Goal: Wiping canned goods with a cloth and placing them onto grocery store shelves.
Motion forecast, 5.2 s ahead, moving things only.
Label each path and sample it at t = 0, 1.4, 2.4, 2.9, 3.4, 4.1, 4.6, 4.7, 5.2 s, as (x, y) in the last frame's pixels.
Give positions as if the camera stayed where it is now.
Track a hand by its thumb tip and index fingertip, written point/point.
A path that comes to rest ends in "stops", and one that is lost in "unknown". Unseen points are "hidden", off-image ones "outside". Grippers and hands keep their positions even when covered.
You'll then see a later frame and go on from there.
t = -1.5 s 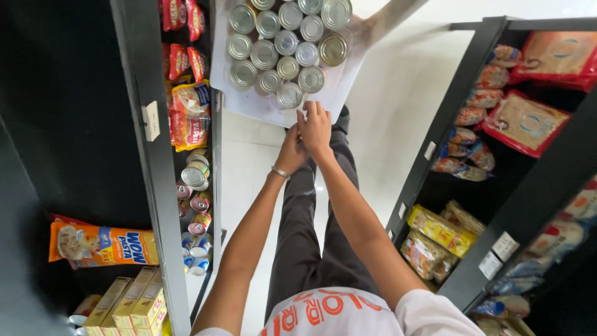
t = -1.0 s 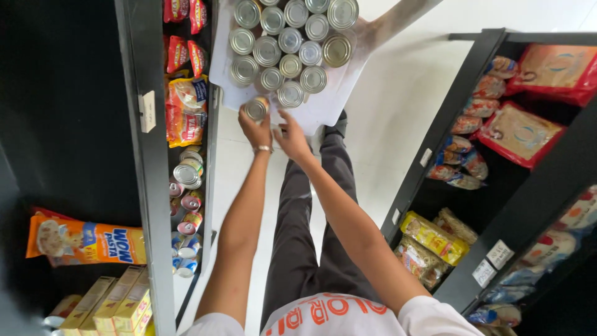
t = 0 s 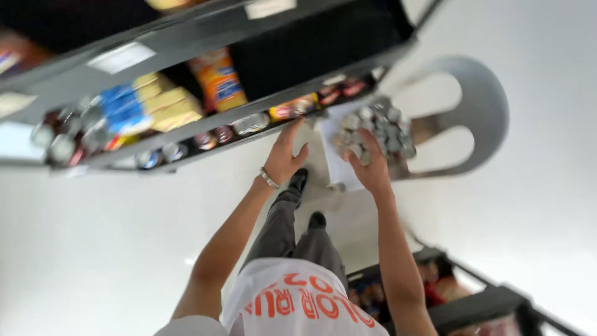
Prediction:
left hand: (305, 144)/(303, 118) outside outside outside outside outside outside outside outside
right hand: (351, 151)/(358, 129) outside outside outside outside outside outside outside outside

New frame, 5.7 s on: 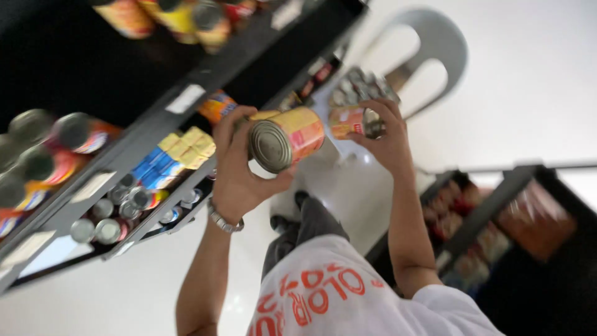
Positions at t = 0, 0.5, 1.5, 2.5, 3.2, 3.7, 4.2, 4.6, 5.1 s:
orange-labelled can: (261, 119) (362, 116) hidden (348, 138) (353, 130) stops
orange-labelled can: (286, 139) (371, 95) (364, 119) (365, 134) (369, 130) stops
orange-labelled can: (356, 123) (426, 147) (377, 122) (383, 122) stops
yellow Vienna sausage can: (170, 5) (170, 5) (170, 5) (170, 5) (170, 5) (170, 5) (170, 5) (170, 5) outside
left hand: (293, 172)/(268, 120) (372, 96)/(362, 100) (367, 128)/(356, 117) (354, 145)/(341, 138) (347, 142)/(341, 136) (280, 164)/(269, 146) (171, 244)/(153, 227) (161, 179)/(125, 156) (133, 9)/outside
right hand: (346, 136)/(362, 105) (418, 153)/(434, 143) (373, 128)/(387, 123) (365, 136)/(361, 146) (380, 129)/(377, 128) (324, 138)/(317, 124) (218, 193)/(203, 168) (210, 123)/(199, 100) outside

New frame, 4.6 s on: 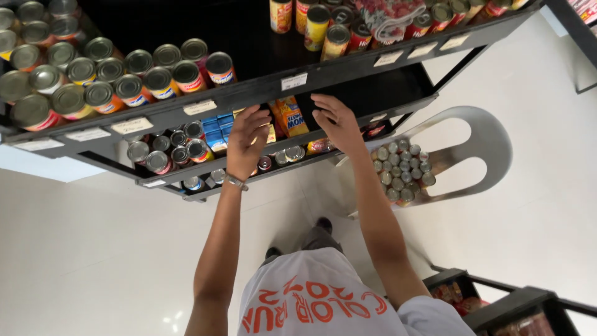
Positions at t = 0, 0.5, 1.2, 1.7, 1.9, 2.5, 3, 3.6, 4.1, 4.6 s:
slim orange-labelled can: (281, 15) (281, 15) (277, 5) (280, 14) (282, 18) (285, 28) (311, 34) (436, 113) (403, 154) (381, 153)
yellow Vienna sausage can: (316, 28) (323, 15) (314, 16) (303, 8) (303, 16) (306, 29) (330, 17) (455, 138) (438, 193) (401, 182)
left hand: (267, 130)/(257, 106) (303, 35)/(286, 1) (300, 28)/outside (295, 6)/outside (281, 14)/outside (298, 36)/(286, 9) (320, 49)/(313, 10) (441, 119)/(439, 99) (406, 159)/(406, 146) (381, 157)/(383, 147)
right hand: (313, 113)/(313, 97) (324, 23)/outside (310, 22)/outside (308, 34)/(302, 3) (313, 30)/(303, 4) (314, 27)/(312, 13) (328, 42)/(329, 3) (456, 139)/(469, 132) (436, 193)/(448, 187) (398, 182)/(410, 177)

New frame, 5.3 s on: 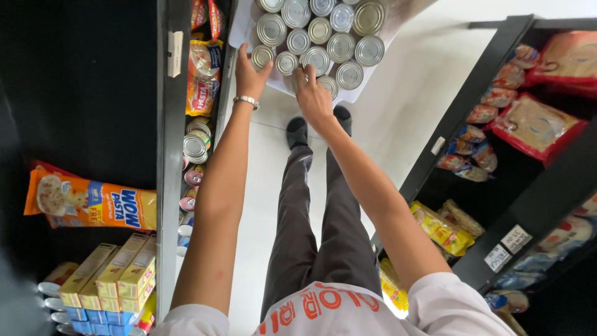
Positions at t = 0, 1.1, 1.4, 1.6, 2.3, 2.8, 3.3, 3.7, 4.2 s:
slim orange-labelled can: (262, 57) hidden hidden hidden hidden (258, 70) stops
yellow Vienna sausage can: (300, 80) hidden hidden hidden hidden (312, 185) (290, 91) (285, 105) outside
red floral cloth: hidden hidden outside outside outside (402, 206) (375, 111) (378, 133) (491, 189)

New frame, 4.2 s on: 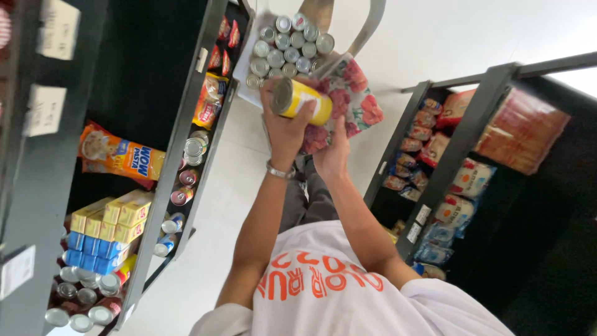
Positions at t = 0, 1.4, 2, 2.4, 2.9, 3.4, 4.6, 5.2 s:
yellow Vienna sausage can: (301, 102) (198, 267) (188, 300) (174, 323) (216, 301) (225, 316) outside outside
red floral cloth: (345, 101) (189, 179) (169, 244) (168, 248) outside (179, 324) outside outside
left hand: (320, 101)/(278, 74) (225, 283)/(173, 273) (189, 328)/(152, 320) (216, 332)/outside (183, 329)/(179, 306) outside/(197, 307) outside outside
right hand: (342, 121)/(329, 121) (232, 184)/(205, 185) (206, 251)/(182, 254) (206, 277)/(187, 257) (186, 322)/(158, 335) (175, 293)/(183, 305) outside outside

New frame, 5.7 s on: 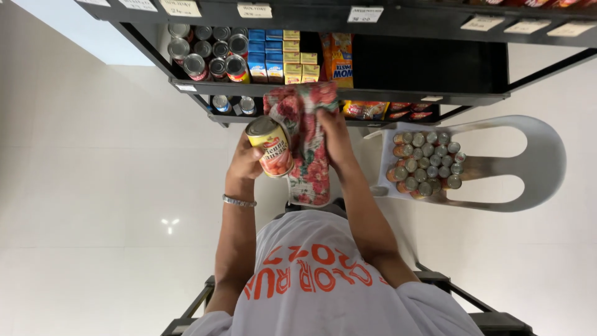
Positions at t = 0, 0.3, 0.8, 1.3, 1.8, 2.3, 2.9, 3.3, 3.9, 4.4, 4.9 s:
slim orange-labelled can: hidden hidden hidden hidden hidden hidden hidden (442, 125) (409, 136) (438, 130) (517, 104)
yellow Vienna sausage can: (271, 146) (267, 113) (291, 43) outside outside outside outside stops
red floral cloth: (309, 138) (289, 83) outside (277, 23) (288, 36) (297, 39) (405, 117) (463, 173) (421, 185) (423, 169) (505, 103)
left hand: (261, 153)/(273, 125) (266, 111)/(268, 98) (266, 37)/(279, 24) (269, 32)/(256, 15) (278, 38)/(271, 27) (281, 41)/(277, 26) (404, 101)/(407, 70) (424, 143)/(437, 126) (400, 141)/(417, 126) (435, 137)/(435, 119) (531, 124)/(526, 89)
right hand: (319, 113)/(318, 102) (284, 120)/(294, 86) (295, 66)/(296, 16) outside outside outside (413, 133)/(422, 119) (469, 175)/(471, 168) (427, 187)/(425, 185) (433, 173)/(428, 170) (512, 127)/(499, 114)

